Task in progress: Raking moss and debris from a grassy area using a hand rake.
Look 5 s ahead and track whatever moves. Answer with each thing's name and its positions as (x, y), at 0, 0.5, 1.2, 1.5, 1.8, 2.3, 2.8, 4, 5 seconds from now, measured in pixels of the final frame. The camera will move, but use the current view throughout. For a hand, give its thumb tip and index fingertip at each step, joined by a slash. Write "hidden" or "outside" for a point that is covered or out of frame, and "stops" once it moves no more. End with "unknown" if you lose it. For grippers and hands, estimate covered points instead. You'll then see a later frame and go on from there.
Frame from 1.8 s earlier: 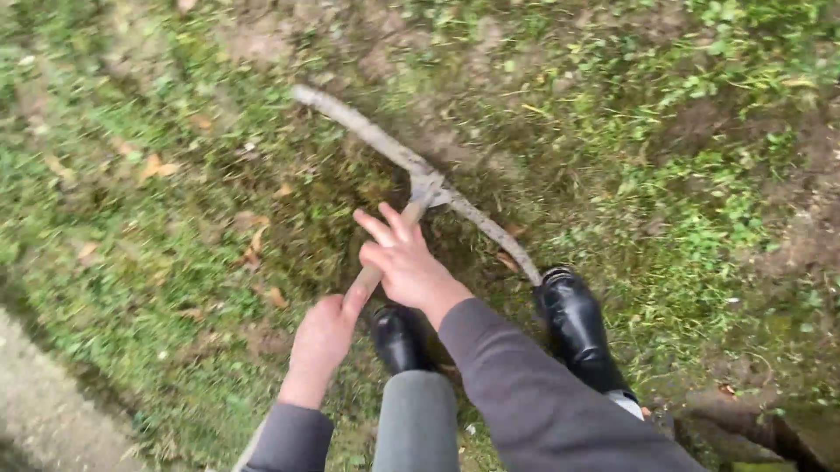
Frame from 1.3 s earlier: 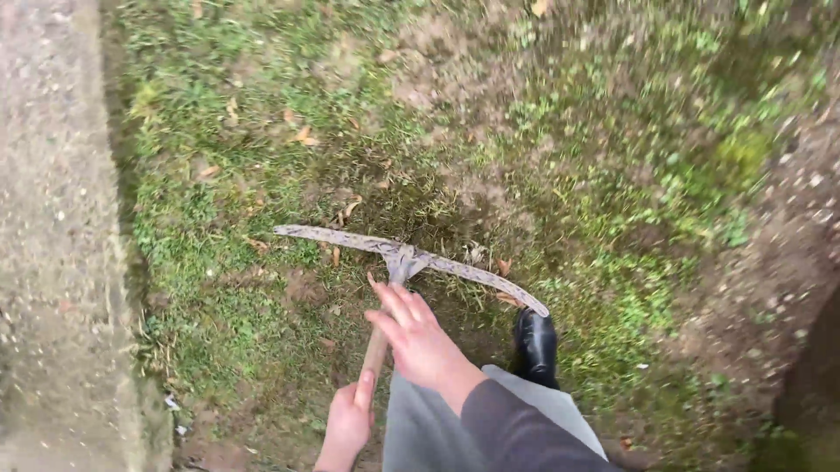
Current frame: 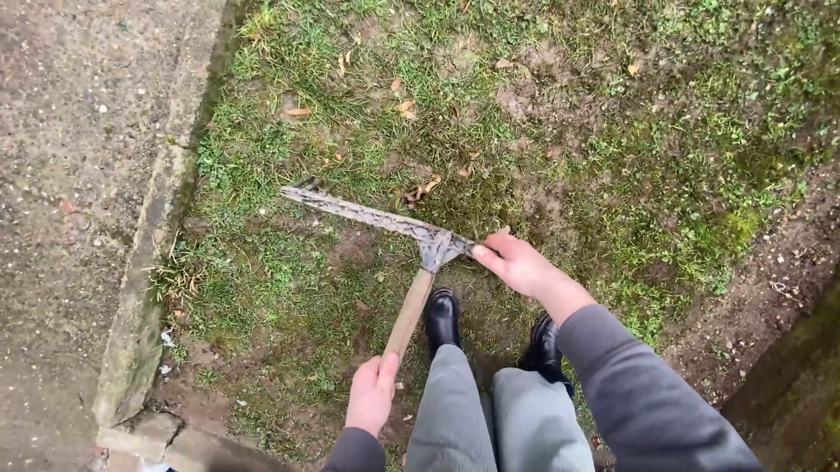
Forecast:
wooden-handled rake with gray head: (429, 265) (427, 276) (447, 285) (437, 273) (426, 282) (408, 287) (403, 281) (424, 292) (436, 224)
left hand: (391, 352)/(394, 382) (389, 361)/(389, 390) (401, 364)/(406, 381) (399, 355)/(407, 375) (397, 363)/(400, 388) (383, 373)/(391, 403) (382, 362)/(393, 390) (402, 370)/(410, 397) (415, 313)/(431, 356)
right hand: (473, 248)/(483, 240) (482, 244)/(487, 247) (522, 216)/(517, 226) (598, 245)/(572, 261) (566, 254)/(543, 266) (515, 246)/(500, 248) (561, 225)/(534, 239) (514, 215)/(512, 226) (482, 265)/(497, 221)

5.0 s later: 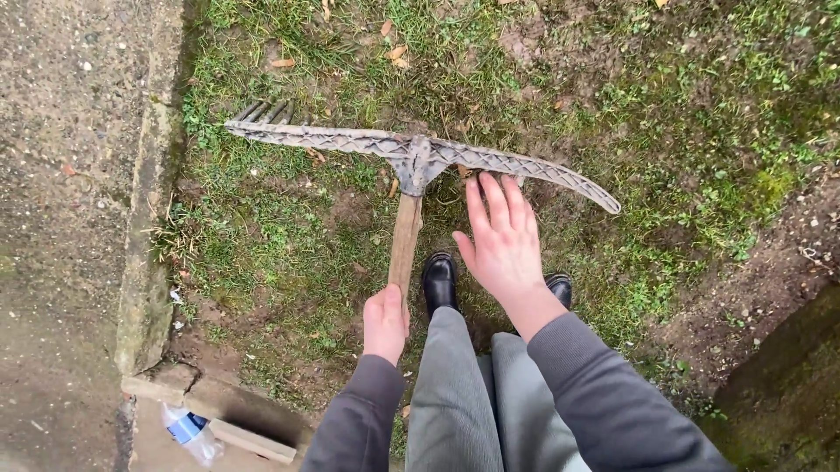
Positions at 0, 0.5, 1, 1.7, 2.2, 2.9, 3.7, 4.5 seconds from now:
wooden-handled rake with gray head: (412, 187) (441, 199) (500, 179) (697, 206) (682, 198) (559, 186) (663, 295) (526, 187)
left hand: (389, 281)/(406, 324) (401, 289)/(409, 322) (456, 253)/(444, 283) (649, 226)/(619, 253) (632, 203)/(596, 214) (513, 198)/(486, 215) (622, 288)/(591, 280) (481, 195)/(455, 205)
right hand: (457, 232)/(470, 185) (453, 232)/(457, 204) (486, 232)/(482, 230) (644, 219)/(634, 222) (654, 200)/(632, 200) (530, 185)/(517, 185) (631, 283)/(613, 281) (501, 181)/(485, 182)

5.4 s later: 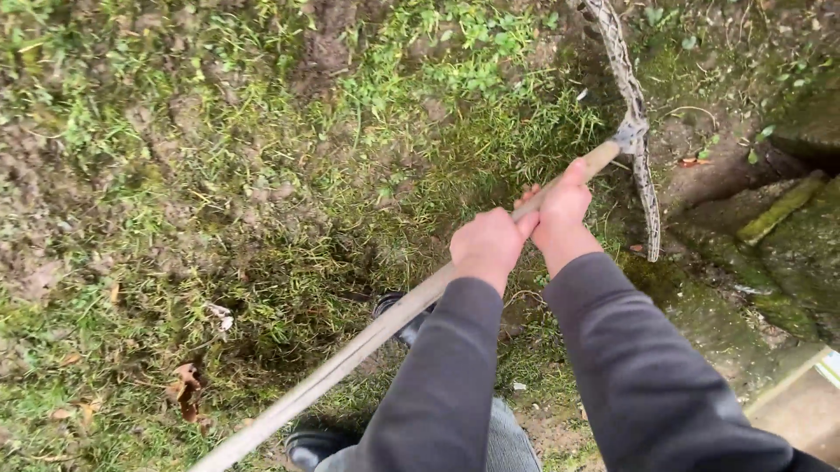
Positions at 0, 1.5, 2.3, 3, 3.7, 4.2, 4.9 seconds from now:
wooden-handled rake with gray head: (614, 147) (203, 391) (80, 414) outside outside outside outside
left hand: (536, 225)/(511, 235) outside outside outside outside outside outside
right hand: (582, 163)/(562, 175) (231, 415)/(257, 410) (125, 424)/(158, 399) outside outside outside outside

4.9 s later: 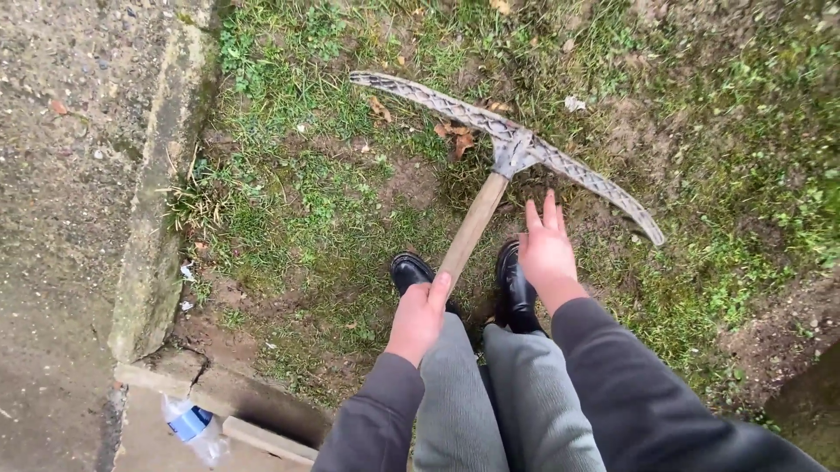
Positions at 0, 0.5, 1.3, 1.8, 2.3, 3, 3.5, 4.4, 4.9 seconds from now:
left hand: (447, 275)/(443, 314) (389, 340)/(376, 389) unknown
right hand: (522, 238)/(530, 207) (420, 282)/(410, 269) unknown

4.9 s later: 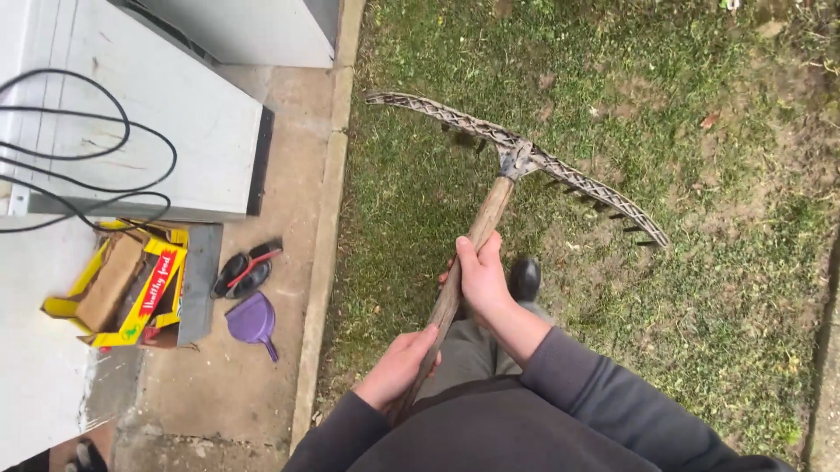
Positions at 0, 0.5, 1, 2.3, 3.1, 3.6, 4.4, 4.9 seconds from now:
wooden-handled rake with gray head: (508, 174) (516, 33) outside (454, 15) (445, 40) (423, 46) (446, 41) (444, 33)
left hand: (437, 325)/(438, 362) (478, 139)/(490, 174) (459, 48)/(473, 81) (452, 44)/(462, 63) (444, 78)/(455, 92) (431, 95)/(427, 86) (442, 79)/(454, 91) (439, 65)/(450, 90)
right hand: (462, 238)/(471, 242) (481, 108)/(492, 107) (458, 39)/(471, 44) (451, 31)/(458, 33) (438, 54)/(447, 54) (420, 59)/(429, 54) (456, 77)/(443, 75) (449, 72)/(439, 68)

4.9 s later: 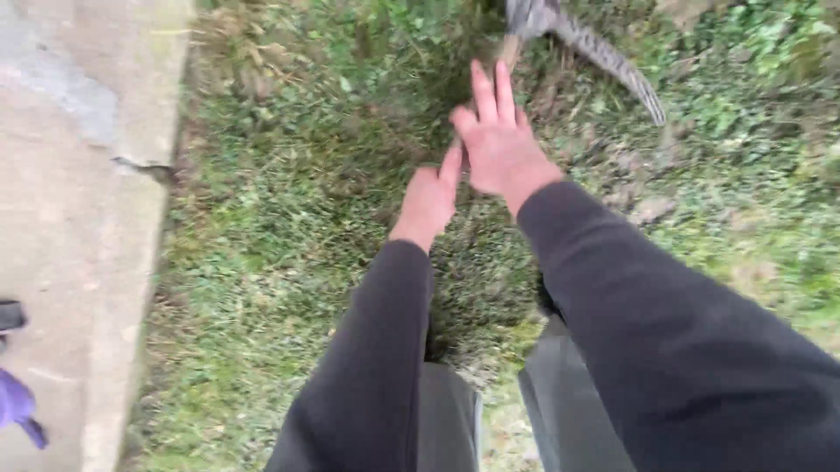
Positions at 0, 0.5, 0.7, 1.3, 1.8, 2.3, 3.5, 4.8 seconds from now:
wooden-handled rake with gray head: (517, 34) (406, 237) (429, 261) (759, 150) (479, 253) (711, 151) (584, 242) (733, 240)
left hand: (460, 147)/(462, 189) (373, 324)/(379, 356) (390, 352)/(397, 397) (602, 158)/(578, 209) (442, 343)/(448, 383) (626, 226)/(600, 270) (519, 309)/(505, 354) (648, 270)/(595, 274)
right hand: (478, 154)/(460, 120) (392, 335)/(365, 301) (407, 346)/(395, 337) (590, 170)/(573, 149) (460, 348)/(456, 336) (630, 218)/(635, 208) (544, 309)/(545, 302) (659, 287)/(692, 239)

